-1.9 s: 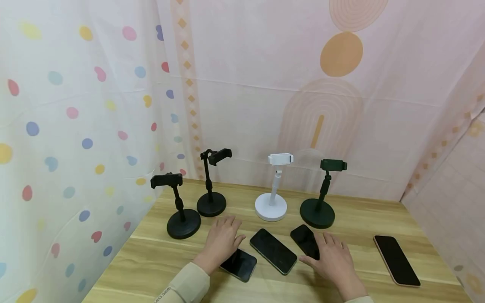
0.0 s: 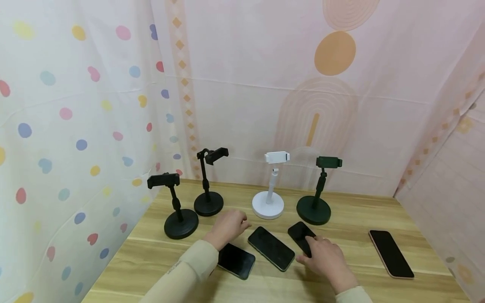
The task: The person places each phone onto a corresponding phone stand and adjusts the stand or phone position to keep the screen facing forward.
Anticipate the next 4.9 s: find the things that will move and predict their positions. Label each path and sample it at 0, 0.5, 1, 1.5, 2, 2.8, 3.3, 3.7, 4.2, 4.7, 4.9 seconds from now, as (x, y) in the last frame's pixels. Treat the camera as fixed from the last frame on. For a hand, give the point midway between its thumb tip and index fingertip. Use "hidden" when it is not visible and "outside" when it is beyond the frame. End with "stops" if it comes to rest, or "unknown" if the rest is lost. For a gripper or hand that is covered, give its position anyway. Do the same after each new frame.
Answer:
left hand: (238, 224) (243, 209) (248, 191) (251, 179) (256, 161) (259, 155) stops
right hand: (290, 247) (290, 250) (288, 251) (288, 252) (289, 254) (289, 255) (289, 255) (289, 255) (294, 249) (299, 246) (302, 248)

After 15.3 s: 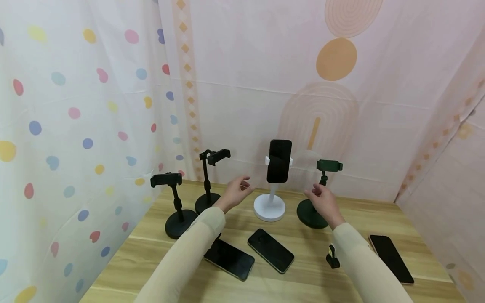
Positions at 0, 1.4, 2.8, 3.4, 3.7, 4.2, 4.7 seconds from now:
dark green phone stand: (322, 183) (319, 193) stops
left hand: (241, 182) (227, 219) (231, 226) stops
right hand: (297, 186) (308, 183) (315, 166) (310, 170) stops

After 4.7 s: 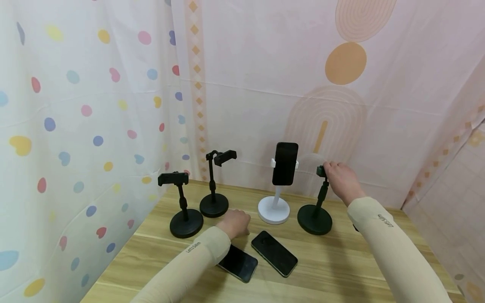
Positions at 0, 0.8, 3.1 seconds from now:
right hand: (318, 173) (319, 172) (371, 253)

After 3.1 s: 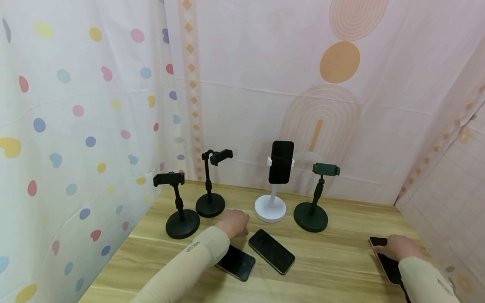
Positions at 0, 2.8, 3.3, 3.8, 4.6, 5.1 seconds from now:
large phone with pink edges: (390, 263) hidden (383, 256) (368, 245) (353, 225) (349, 214)
left hand: (233, 230) (238, 230) (240, 228) (242, 227) (246, 228) (250, 225)

